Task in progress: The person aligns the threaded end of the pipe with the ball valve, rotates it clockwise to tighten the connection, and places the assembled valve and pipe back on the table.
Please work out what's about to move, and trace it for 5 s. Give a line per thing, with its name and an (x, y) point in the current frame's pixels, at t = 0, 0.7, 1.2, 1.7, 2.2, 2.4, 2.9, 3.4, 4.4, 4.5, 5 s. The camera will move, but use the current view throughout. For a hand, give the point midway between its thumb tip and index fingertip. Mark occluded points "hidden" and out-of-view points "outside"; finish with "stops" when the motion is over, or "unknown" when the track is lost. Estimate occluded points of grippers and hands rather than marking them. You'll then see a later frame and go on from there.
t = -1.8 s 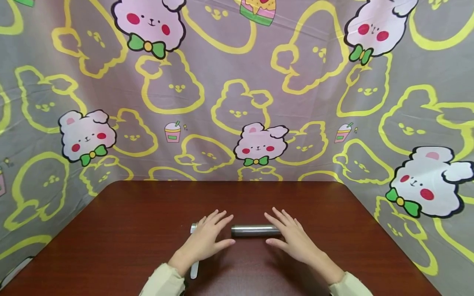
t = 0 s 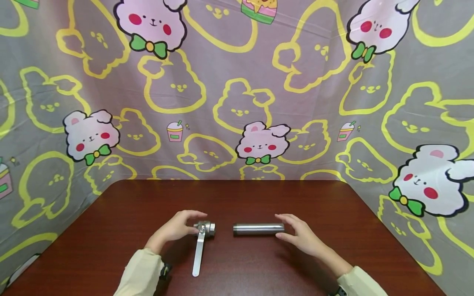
metal ball valve with lever handle: (203, 231) (203, 231) (203, 231) (203, 231) (202, 229) (202, 229) (202, 229) (204, 224) (211, 213) (212, 213) (215, 215)
threaded steel pipe: (258, 229) (258, 229) (258, 229) (258, 229) (258, 229) (259, 229) (259, 228) (259, 226) (269, 210) (269, 210) (264, 213)
left hand: (202, 224) (201, 228) (201, 228) (201, 228) (201, 229) (201, 229) (202, 229) (203, 225) (209, 212) (210, 213) (216, 215)
right hand: (275, 225) (278, 224) (278, 221) (277, 227) (276, 229) (275, 229) (274, 229) (275, 226) (287, 210) (287, 210) (282, 211)

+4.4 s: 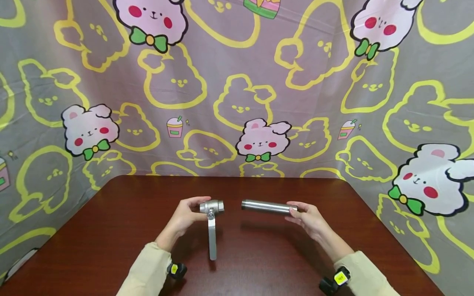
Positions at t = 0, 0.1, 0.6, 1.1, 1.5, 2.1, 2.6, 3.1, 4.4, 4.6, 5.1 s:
metal ball valve with lever handle: (212, 210) (212, 211) (217, 214) stops
left hand: (209, 209) (210, 210) (216, 212) stops

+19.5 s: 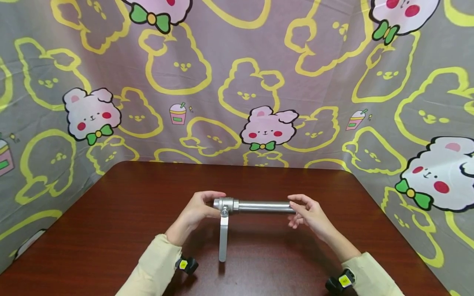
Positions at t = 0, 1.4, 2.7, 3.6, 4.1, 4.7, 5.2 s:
threaded steel pipe: (267, 206) (266, 206) (266, 207) (266, 206) (263, 207) (258, 205) (254, 210)
left hand: (223, 206) (220, 205) (220, 205) (220, 205) (218, 206) (216, 205) (214, 209)
right hand: (289, 205) (288, 209) (287, 208) (288, 212) (286, 212) (278, 209) (274, 214)

